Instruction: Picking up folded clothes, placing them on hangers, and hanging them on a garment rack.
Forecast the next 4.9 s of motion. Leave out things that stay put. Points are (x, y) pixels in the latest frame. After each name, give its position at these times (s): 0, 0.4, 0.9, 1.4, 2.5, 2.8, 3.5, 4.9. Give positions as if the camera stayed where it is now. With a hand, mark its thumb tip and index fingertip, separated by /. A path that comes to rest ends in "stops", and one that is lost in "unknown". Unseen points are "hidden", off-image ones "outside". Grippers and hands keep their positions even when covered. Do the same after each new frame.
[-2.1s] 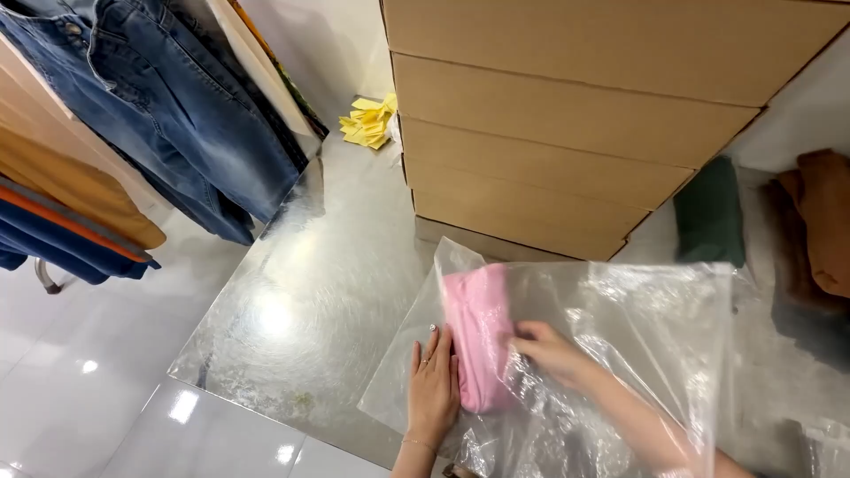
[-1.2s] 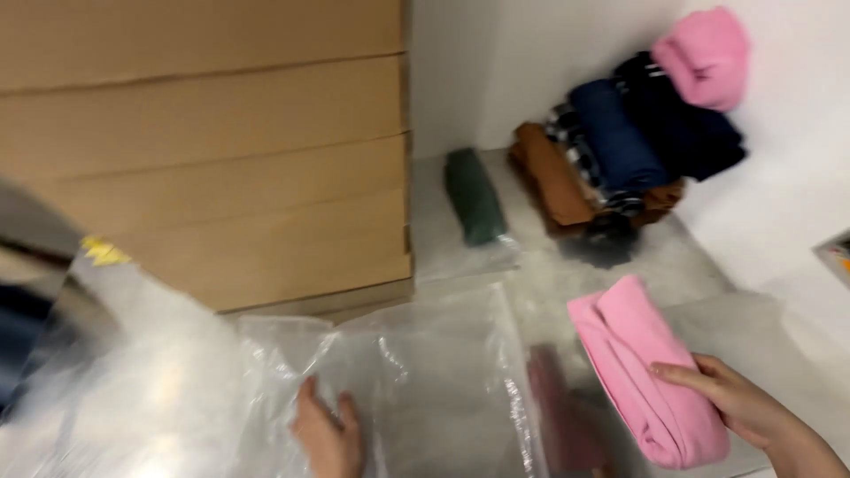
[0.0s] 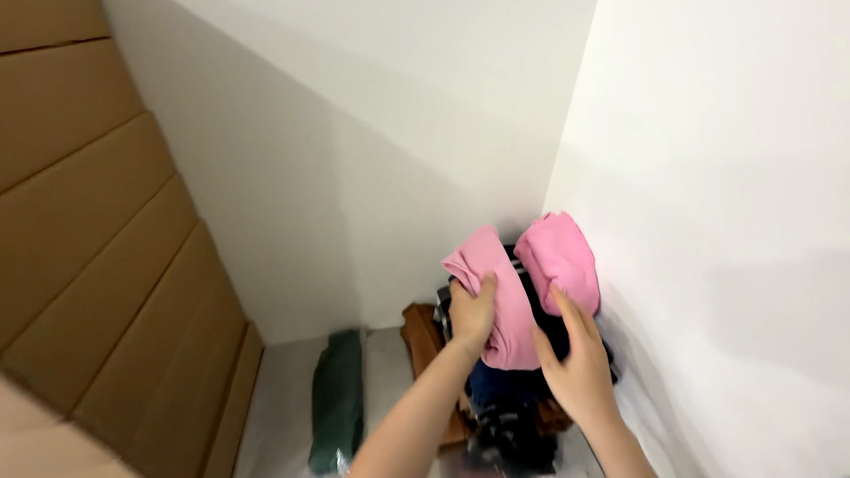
left hand: (488, 274)/(469, 278) (491, 266)/(469, 267) (503, 288)/(471, 279) outside outside outside outside outside
right hand: (537, 330)/(554, 286) (536, 301)/(534, 267) (542, 321)/(539, 280) (506, 464)/(512, 419) outside outside outside outside

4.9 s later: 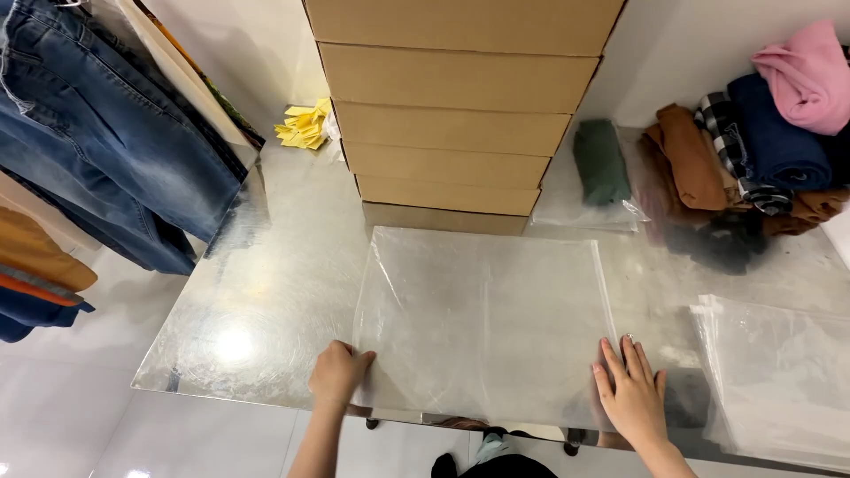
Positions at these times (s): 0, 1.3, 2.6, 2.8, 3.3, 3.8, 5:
clear plastic zip bag: (485, 325) (557, 319) (549, 300) (547, 304) (548, 313) (573, 339) (848, 372)
left hand: (369, 355)/(353, 362) (548, 345)/(531, 305) (530, 362)/(511, 321) (525, 399)/(505, 350) (497, 422)/(500, 403) (581, 448)/(572, 443) (702, 374)/(693, 369)
right hand: (596, 368)/(602, 340) (587, 315)/(597, 326) (475, 267)/(463, 244) (472, 256)/(462, 234) (576, 441)/(564, 466) (623, 416)/(623, 407) outside

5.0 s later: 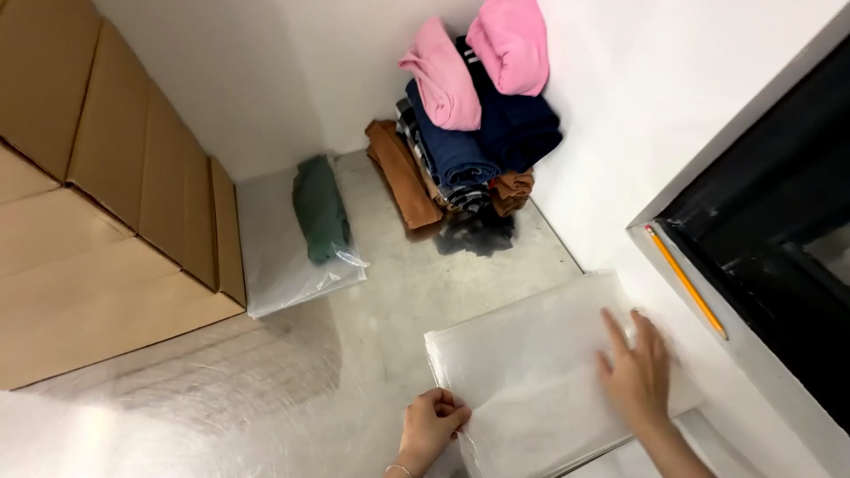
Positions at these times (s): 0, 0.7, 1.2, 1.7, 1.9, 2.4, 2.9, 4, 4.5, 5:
dark green folded garment: (320, 208) (328, 207) (344, 310) (299, 404) (287, 420) outside outside outside outside outside
clear plastic zip bag: (551, 378) (540, 363) hidden hidden hidden hidden hidden hidden hidden hidden
clear plastic zip bag: (297, 239) (305, 234) (315, 350) (293, 437) (297, 456) (272, 453) (252, 462) (288, 444) (334, 407) (301, 432)
left hand: (466, 414)/(457, 413) (350, 293)/(339, 269) (347, 416)/(341, 425) (329, 416)/(305, 433) (292, 442)/(282, 450) outside (321, 455)/(325, 463) outside outside outside
right hand: (602, 353)/(605, 312) (525, 332)/(532, 302) (383, 367)/(401, 347) (362, 417)/(349, 417) (320, 449)/(335, 424) (362, 454)/(364, 452) (342, 454)/(342, 436) (216, 469)/(225, 439) outside outside

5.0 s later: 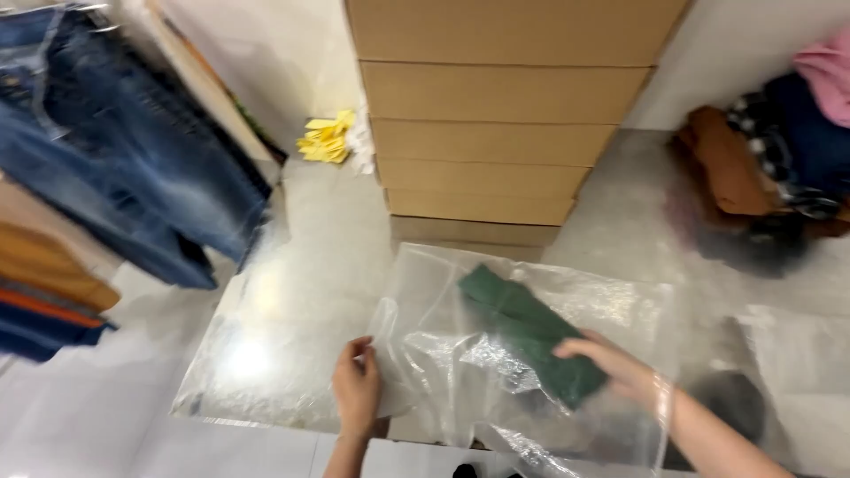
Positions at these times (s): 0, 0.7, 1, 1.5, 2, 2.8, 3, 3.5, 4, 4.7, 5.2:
dark green folded garment: (534, 335) (846, 412) outside outside outside outside stops
clear plastic zip bag: (518, 352) (526, 297) (526, 297) (526, 297) (526, 297) (526, 297) (526, 297) (504, 346) (508, 348) (507, 344) (521, 348)
left hand: (366, 353)/(372, 341) (810, 341)/(795, 371) outside outside outside/(844, 29) (700, 166)/(695, 160) (610, 226)/(607, 223) (531, 393)/(515, 354) (412, 383)/(397, 355) (413, 278)/(393, 257) (407, 382)/(382, 386)
right hand: (557, 352)/(548, 346) outside outside outside outside outside (812, 219)/(797, 217) (529, 405)/(527, 375) (631, 382)/(640, 359) (597, 278)/(603, 256) (526, 376)/(521, 341)

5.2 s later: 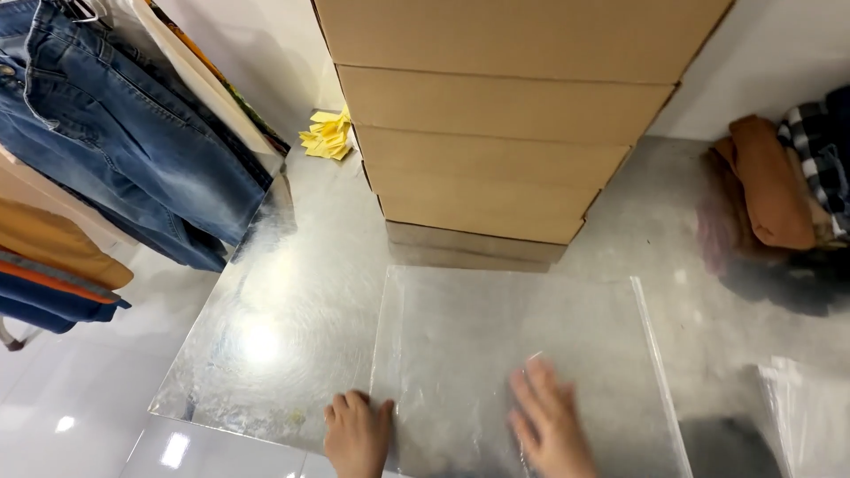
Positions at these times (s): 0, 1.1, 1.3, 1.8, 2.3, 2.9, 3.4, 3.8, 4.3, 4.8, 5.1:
clear plastic zip bag: (521, 372) (602, 391) (590, 388) (588, 381) (585, 391) (597, 413) outside outside outside outside hidden
stack of folded clear plastic bags: (810, 422) (810, 422) (810, 422) (810, 422) (810, 422) (810, 422) (810, 422) (810, 422) (810, 422) outside outside
left hand: (390, 404)/(364, 405) (632, 411)/(636, 394) (576, 394)/(569, 352) (570, 396)/(567, 348) outside/(546, 446) outside (564, 367)/(546, 346) (705, 412)/(701, 419) (720, 434)/(698, 415) (795, 439)/(764, 436) (793, 429)/(780, 426)
right hand: (516, 414)/(514, 377) (654, 380)/(653, 396) (644, 382)/(646, 397) (543, 367)/(543, 334) (502, 298)/(501, 280) outside outside outside outside outside outside

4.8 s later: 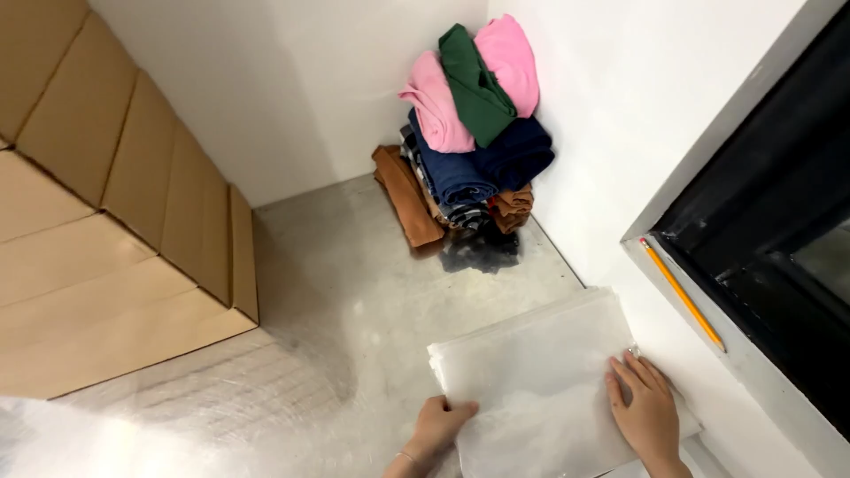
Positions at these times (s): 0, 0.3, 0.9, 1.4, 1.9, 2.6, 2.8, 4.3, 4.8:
stack of folded clear plastic bags: (555, 392) (550, 386) (434, 423) (426, 378) (426, 378) (426, 378) (426, 378) (421, 418) (182, 448)
stack of brown cardboard boxes: (113, 212) (113, 212) (113, 212) (113, 212) (120, 184) (282, 160) (321, 152) (404, 149) (404, 149)
left hand: (475, 405)/(470, 410) (474, 396)/(471, 396) (348, 436)/(327, 435) (11, 432)/(29, 426) outside (89, 326)/(131, 310) (133, 311)/(176, 295) (315, 460)/(306, 472) outside
right hand: (610, 377)/(611, 359) (606, 376)/(604, 360) (522, 396)/(554, 369) (284, 354)/(310, 315) (237, 277)/(246, 288) (375, 246)/(378, 252) (411, 235)/(411, 243) (504, 404)/(524, 427) (270, 395)/(305, 379)

